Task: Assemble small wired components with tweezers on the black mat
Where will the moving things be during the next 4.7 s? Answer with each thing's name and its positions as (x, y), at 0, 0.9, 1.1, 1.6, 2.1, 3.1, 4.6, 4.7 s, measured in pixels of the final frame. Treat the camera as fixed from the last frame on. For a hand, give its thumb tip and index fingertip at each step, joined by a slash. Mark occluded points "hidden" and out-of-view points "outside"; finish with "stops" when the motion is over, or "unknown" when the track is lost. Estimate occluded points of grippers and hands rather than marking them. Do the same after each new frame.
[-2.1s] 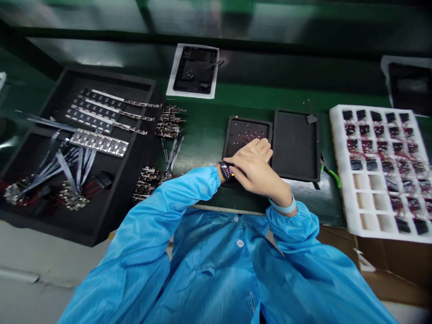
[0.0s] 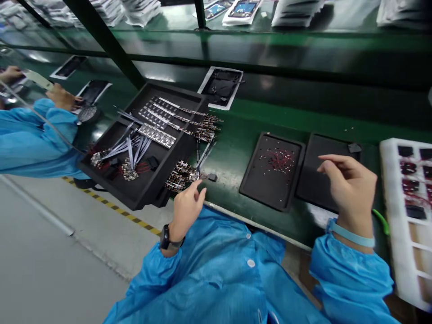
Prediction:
small circuit board with ribbon cable: (194, 176) (199, 177) (202, 178) (198, 175) (197, 177) (196, 175) (208, 173) (211, 172)
small gray square component: (354, 148) (359, 148) (353, 149) (341, 150) stops
left hand: (204, 190)/(203, 182) (205, 180)/(203, 174) (210, 178)/(210, 174) (201, 168)/(199, 165) (195, 174)/(198, 168) (148, 147)/(152, 135) (205, 175)/(206, 173) (209, 174)/(210, 172)
right hand: (324, 164)/(320, 158) (344, 147)/(355, 146) (353, 148)/(353, 147) (359, 149)/(355, 152) (308, 161)/(307, 164) (321, 162)/(321, 161) (225, 168)/(227, 168) (228, 169)/(231, 169)

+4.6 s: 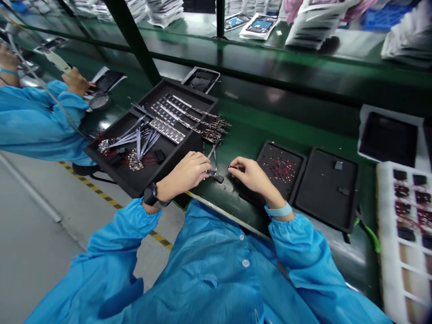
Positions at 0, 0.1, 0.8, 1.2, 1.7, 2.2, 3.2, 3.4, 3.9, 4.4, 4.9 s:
small circuit board with ribbon cable: (211, 173) (214, 172) (375, 126) (362, 144) (337, 136) stops
left hand: (209, 174)/(210, 172) (213, 174)/(214, 172) (388, 123)/(378, 124) (375, 146)/(370, 143) (356, 170)/(346, 168) (284, 170)/(281, 172) (284, 167)/(281, 170) (283, 166)/(281, 170) (236, 150)/(231, 150) (212, 181)/(216, 183) (211, 181)/(212, 182)
right hand: (229, 170)/(231, 170) (232, 171)/(234, 171) (380, 183)/(366, 180) (385, 186)/(369, 185) (375, 185)/(382, 179) (240, 169)/(253, 152) (241, 167)/(248, 153) (241, 167)/(246, 155) (323, 160)/(322, 153) (297, 171)/(294, 171) (300, 170)/(298, 169)

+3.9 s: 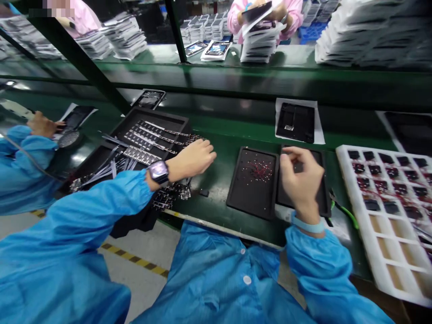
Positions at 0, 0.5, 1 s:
left hand: (212, 162)/(208, 162) (197, 196)/(202, 197) (196, 196)/(198, 197)
right hand: (284, 157)/(282, 151) (270, 169)/(268, 169) (273, 168)/(271, 167)

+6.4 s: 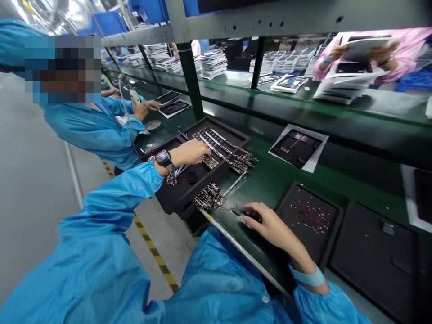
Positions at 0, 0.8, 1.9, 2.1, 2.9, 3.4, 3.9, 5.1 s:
green-handled cutters: hidden outside outside outside outside (410, 284) (274, 218) (271, 216)
circuit board panel with ribbon cables: hidden (210, 152) (289, 214) (279, 216) (277, 207) (276, 201) (255, 178) (256, 181)
right hand: (246, 215)/(244, 209) (299, 216)/(293, 213) outside outside outside (404, 268)/(374, 257) (272, 210)/(265, 218) (271, 213)/(266, 222)

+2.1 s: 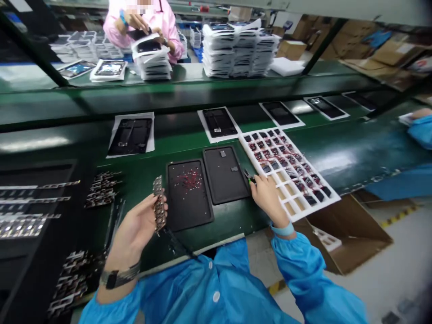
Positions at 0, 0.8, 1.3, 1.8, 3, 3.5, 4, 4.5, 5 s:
green-handled cutters: (251, 179) (258, 183) (213, 184) (140, 221) (137, 221) (138, 219) (136, 214) (134, 227) (133, 215)
circuit board panel with ribbon cables: (159, 204) (150, 200) (143, 198) (111, 195) (114, 197) (116, 196) (111, 196) (109, 196) (118, 194)
right hand: (251, 183)/(253, 180) (255, 179)/(257, 180) (218, 172)/(212, 176) (147, 207)/(153, 216) (149, 210)/(154, 219) (150, 210)/(154, 218) (149, 213)/(150, 215) (140, 211)/(143, 219) (144, 202)/(149, 212)

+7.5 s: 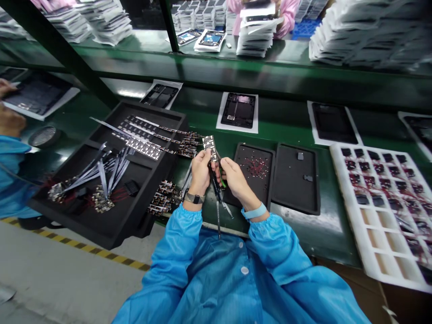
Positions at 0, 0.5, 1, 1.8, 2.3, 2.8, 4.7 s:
green-handled cutters: (221, 173) (222, 165) (222, 164) (222, 162) (219, 160) (219, 159) hidden
left hand: (211, 147)/(210, 159) (214, 150)/(212, 161) (214, 151)/(213, 161) (215, 152)/(213, 162) (212, 143)/(212, 153) (212, 143)/(210, 153) (193, 194)/(194, 185)

